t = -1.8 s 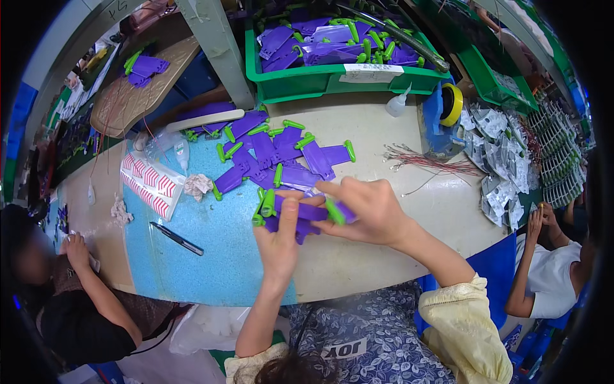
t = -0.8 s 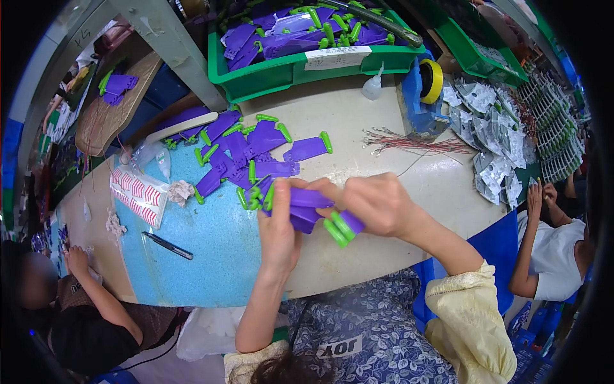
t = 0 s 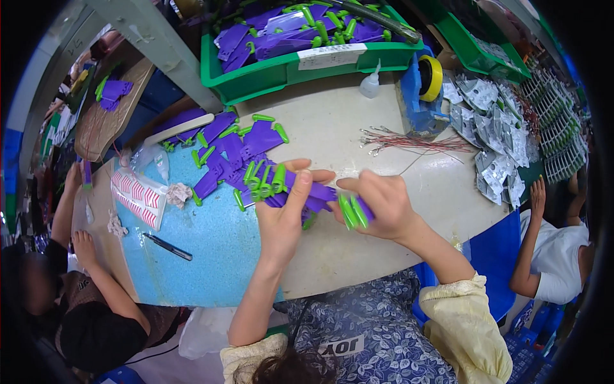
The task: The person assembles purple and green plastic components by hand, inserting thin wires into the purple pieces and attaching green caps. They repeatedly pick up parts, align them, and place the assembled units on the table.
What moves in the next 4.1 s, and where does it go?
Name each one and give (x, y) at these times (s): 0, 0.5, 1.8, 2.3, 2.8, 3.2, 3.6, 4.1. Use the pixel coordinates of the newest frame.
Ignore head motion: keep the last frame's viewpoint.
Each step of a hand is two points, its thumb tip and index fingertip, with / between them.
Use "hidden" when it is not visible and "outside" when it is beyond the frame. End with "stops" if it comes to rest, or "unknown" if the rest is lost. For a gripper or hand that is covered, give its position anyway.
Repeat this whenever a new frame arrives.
stack of purple and green plastic pieces: (288, 188) (257, 245) (289, 197) (274, 208) (299, 222) (348, 185) (339, 249) (341, 174)
small stack of purple and green plastic pieces: (355, 211) (287, 175) (258, 132) (324, 221) (365, 222) (386, 217) (440, 181) (414, 184)
left hand: (303, 170)/(309, 163) (272, 229)/(274, 226) (291, 212)/(283, 192) (281, 198)/(284, 182) (302, 206)/(300, 189) (372, 193)/(366, 203) (360, 272)/(355, 254) (327, 185)/(322, 165)
right hand: (337, 206)/(339, 179) (292, 182)/(295, 171) (267, 138)/(265, 127) (310, 227)/(312, 207) (340, 226)/(336, 201) (371, 219)/(375, 198) (413, 184)/(412, 177) (385, 189)/(385, 194)

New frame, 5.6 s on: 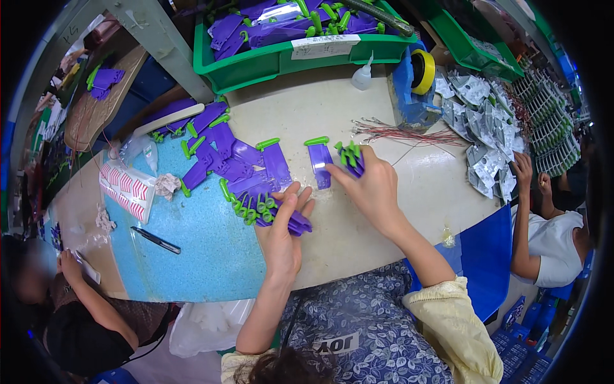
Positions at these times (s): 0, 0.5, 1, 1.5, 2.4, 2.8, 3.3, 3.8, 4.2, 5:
stack of purple and green plastic pieces: (272, 213) (318, 208) (366, 231) (372, 223) (333, 226) stops
small stack of purple and green plastic pieces: (351, 158) (375, 205) (417, 185) (427, 177) stops
stack of purple and green plastic pieces: hidden hidden hidden hidden hidden (243, 210) (231, 219) (240, 172) (231, 202) (199, 206)
small stack of purple and green plastic pieces: hidden hidden hidden hidden hidden hidden hidden (259, 189) (283, 187) (240, 181)
left hand: (294, 194)/(290, 190) (325, 200)/(323, 179) (371, 221)/(367, 208) (367, 206)/(382, 209) (264, 220)/(257, 200) (244, 207)/(245, 189) (240, 209)/(232, 199) (227, 160)/(247, 151) (219, 180)/(249, 173) (200, 195)/(210, 176)
right hand: (328, 178)/(346, 170) (355, 231)/(354, 205) (417, 194)/(418, 170) (431, 113)/(436, 97) (283, 159)/(289, 142) (279, 223)/(259, 208) (248, 139)/(250, 123) (264, 179)/(254, 159) (285, 196)/(258, 177) (225, 216)/(238, 211)

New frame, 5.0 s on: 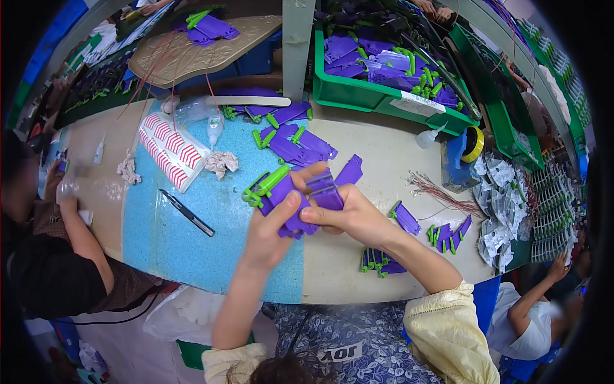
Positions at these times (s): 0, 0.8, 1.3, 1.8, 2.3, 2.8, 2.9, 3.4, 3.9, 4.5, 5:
stack of purple and green plastic pieces: (280, 200) (312, 216) (323, 207) (307, 210) (281, 207) (287, 205) (289, 195) (300, 199) (303, 198) (303, 165) (356, 209)
small stack of purple and green plastic pieces: (324, 191) (372, 164) (377, 197) (342, 236) (312, 150) (355, 156) (343, 144) (323, 131) (346, 196) (346, 153) (407, 233)
left hand: (290, 190)/(300, 175) (334, 212)/(332, 212) (321, 187)/(341, 186) (318, 195)/(324, 197) (283, 180)/(293, 178) (306, 188)/(312, 191) (296, 174)/(302, 172) (306, 179)/(306, 184) (305, 186)/(304, 171) (312, 176)/(299, 164) (385, 215)/(376, 195)
right hand: (303, 217)/(308, 216) (371, 178)/(367, 159) (353, 228)/(370, 216) (344, 225)/(337, 202) (303, 181)/(315, 166) (349, 174)/(344, 155) (342, 158)/(342, 142) (319, 142)/(333, 135) (325, 221)/(335, 200) (346, 166)/(347, 154) (394, 231)/(396, 204)

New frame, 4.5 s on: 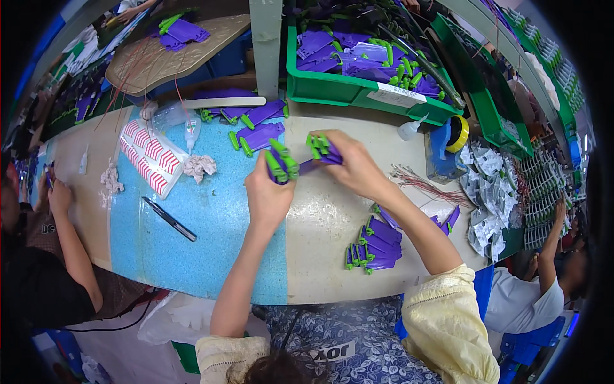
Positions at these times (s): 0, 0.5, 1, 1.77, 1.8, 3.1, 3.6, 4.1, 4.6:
stack of purple and green plastic pieces: (281, 164) (337, 206) (353, 232) (368, 227) (366, 226) (376, 233) stops
small stack of purple and green plastic pieces: (324, 150) (393, 227) (440, 226) (446, 215) stops
thin red wire: hidden hidden hidden hidden hidden hidden (397, 188) (394, 173) (394, 173)
left hand: (291, 175)/(276, 163) (366, 211)/(357, 191) (374, 222)/(368, 215) (362, 295)/(354, 246) (370, 287)/(364, 238) (373, 213)/(376, 178) (372, 211)/(372, 196) (373, 215)/(367, 201) (373, 212)/(383, 183)
right hand: (324, 163)/(325, 151) (377, 227)/(377, 199) (440, 229)/(439, 211) (375, 220)/(371, 207) (375, 221)/(371, 208) (381, 207)/(377, 200) (389, 194)/(389, 192) (456, 163)/(457, 164) (445, 189)/(443, 194)

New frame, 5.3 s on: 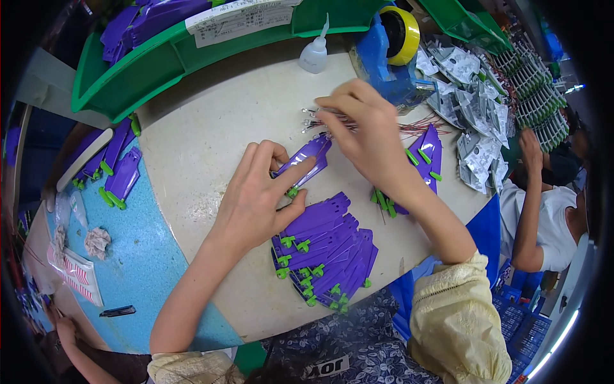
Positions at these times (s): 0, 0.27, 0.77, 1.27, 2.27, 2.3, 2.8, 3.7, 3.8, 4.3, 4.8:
purple plastic piece with green cap: (305, 163) (264, 107) stops
purple plastic piece with green cap: (319, 211) (311, 201) (299, 171) (308, 164) (308, 160) (309, 161) (313, 160) (274, 134) stops
purple plastic piece with green cap: hidden hidden (328, 195) (328, 195) (328, 195) (328, 195) (328, 195) (339, 186) (334, 185) (296, 182) (304, 172)
left hand: (294, 188)/(300, 167) (283, 218)/(292, 201) (305, 197)/(292, 152) (306, 197)/(293, 174) (300, 201)/(297, 175) (301, 201)/(300, 167) (307, 195)/(303, 169) (319, 209)/(315, 191) (311, 209)/(306, 191) (276, 203)/(281, 184) (289, 193)/(287, 160)
right hand: (323, 120)/(322, 114) (316, 105)/(321, 101) (306, 177)/(307, 173) (314, 173)/(314, 170) (417, 103)/(427, 119) (414, 110)/(422, 124) (321, 186)/(312, 172) (345, 104)/(350, 105) (347, 104)/(351, 104) (347, 108)/(351, 105) (318, 163)/(317, 156)

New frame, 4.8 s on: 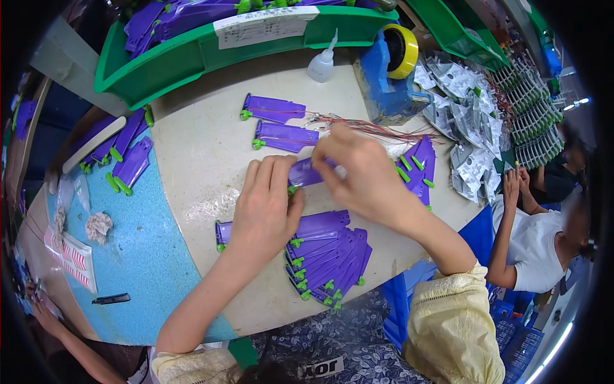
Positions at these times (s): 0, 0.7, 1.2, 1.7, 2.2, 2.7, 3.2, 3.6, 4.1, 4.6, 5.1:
purple plastic piece with green cap: (307, 173) (303, 166) (311, 163) (311, 162) (308, 163) (305, 162) (295, 168) (316, 152) stops
purple plastic piece with green cap: (225, 233) (225, 233) (225, 233) (225, 233) (225, 233) (225, 233) (225, 233) (225, 233) (260, 206) (290, 184) (317, 187)
purple plastic piece with green cap: (262, 245) (262, 245) (262, 245) (262, 245) (262, 245) (262, 245) (262, 245) (261, 247) (260, 249) (274, 245) (286, 242)
left hand: (292, 192)/(292, 160) (305, 196)/(290, 174) (304, 201)/(294, 181) (301, 201)/(278, 190) (305, 195)/(307, 143) (304, 195)/(305, 164) (301, 191)/(291, 148) (288, 216)/(288, 198) (249, 230)/(256, 209) (286, 194)/(291, 168) (314, 210)/(307, 167)
right hand: (321, 165)/(320, 158) (315, 176)/(312, 170) (358, 125)/(362, 114) (414, 106)/(418, 120) (327, 186)/(318, 180) (327, 157)/(330, 154) (316, 161)/(320, 159) (357, 117)/(357, 110) (285, 117)/(290, 112) (314, 193)/(313, 183) (321, 201)/(314, 195)

